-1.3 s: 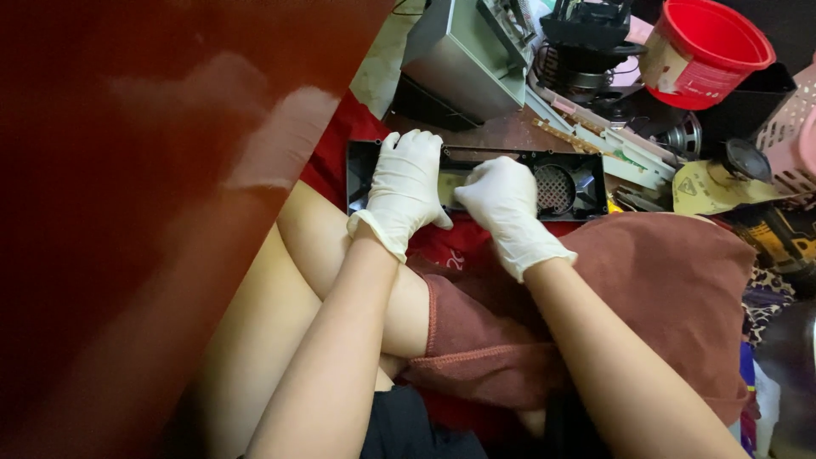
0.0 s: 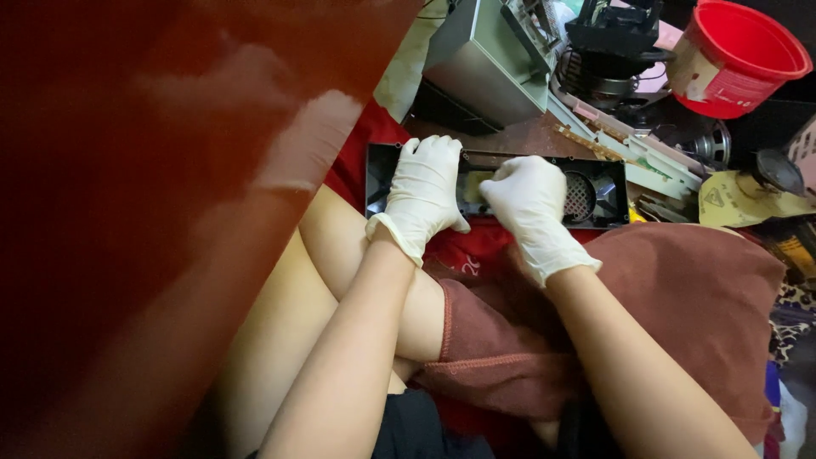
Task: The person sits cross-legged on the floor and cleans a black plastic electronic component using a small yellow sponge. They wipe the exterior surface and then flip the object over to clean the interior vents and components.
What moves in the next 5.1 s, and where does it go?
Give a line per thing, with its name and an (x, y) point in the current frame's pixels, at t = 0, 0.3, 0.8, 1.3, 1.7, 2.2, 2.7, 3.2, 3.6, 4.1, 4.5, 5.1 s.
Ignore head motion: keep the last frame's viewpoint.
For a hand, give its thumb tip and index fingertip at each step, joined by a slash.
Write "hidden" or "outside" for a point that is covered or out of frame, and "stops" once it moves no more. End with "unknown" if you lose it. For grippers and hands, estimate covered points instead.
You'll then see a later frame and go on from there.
black plastic speaker housing: (496, 187) (497, 185) (496, 186) (496, 191) (501, 188) (513, 188) (523, 192) stops
small yellow sponge: (478, 187) (488, 187) (485, 194) (469, 189) (463, 188) (466, 188) (455, 195) (461, 196) (451, 200) (451, 196) (449, 193) (469, 191)
left hand: (467, 232)/(454, 159) (469, 233)/(455, 160) (470, 236)/(455, 162) (468, 242)/(444, 147) (433, 242)/(400, 135) (450, 236)/(432, 129) (445, 242)/(414, 140) (444, 235)/(410, 138) (443, 234)/(395, 144) (455, 223)/(399, 154) (460, 215)/(401, 162) (464, 205)/(411, 171)
right hand: (493, 191)/(497, 186) (498, 192)/(503, 188) (493, 199)/(500, 192) (477, 194)/(485, 190) (476, 191)/(483, 187) (478, 191)/(487, 187) (464, 197)/(468, 192) (473, 199)/(479, 192) (461, 200)/(467, 196) (461, 198)/(469, 192) (459, 195)/(465, 191) (478, 191)/(483, 188)

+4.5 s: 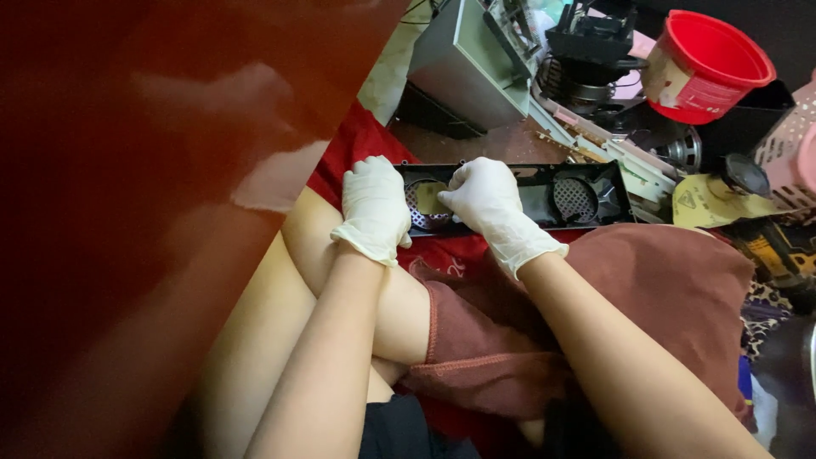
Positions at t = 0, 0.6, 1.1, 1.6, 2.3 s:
small yellow sponge: (433, 198) (453, 196) (528, 207) (445, 187) (499, 175)
left hand: (444, 220)/(387, 167) (449, 209)/(396, 177) (453, 207)/(409, 187) (435, 187)/(404, 180) (415, 155)/(402, 174)
right hand: (443, 200)/(449, 196) (461, 196)/(467, 193) (527, 206)/(532, 204) (459, 192)/(465, 190) (504, 187)/(513, 191)

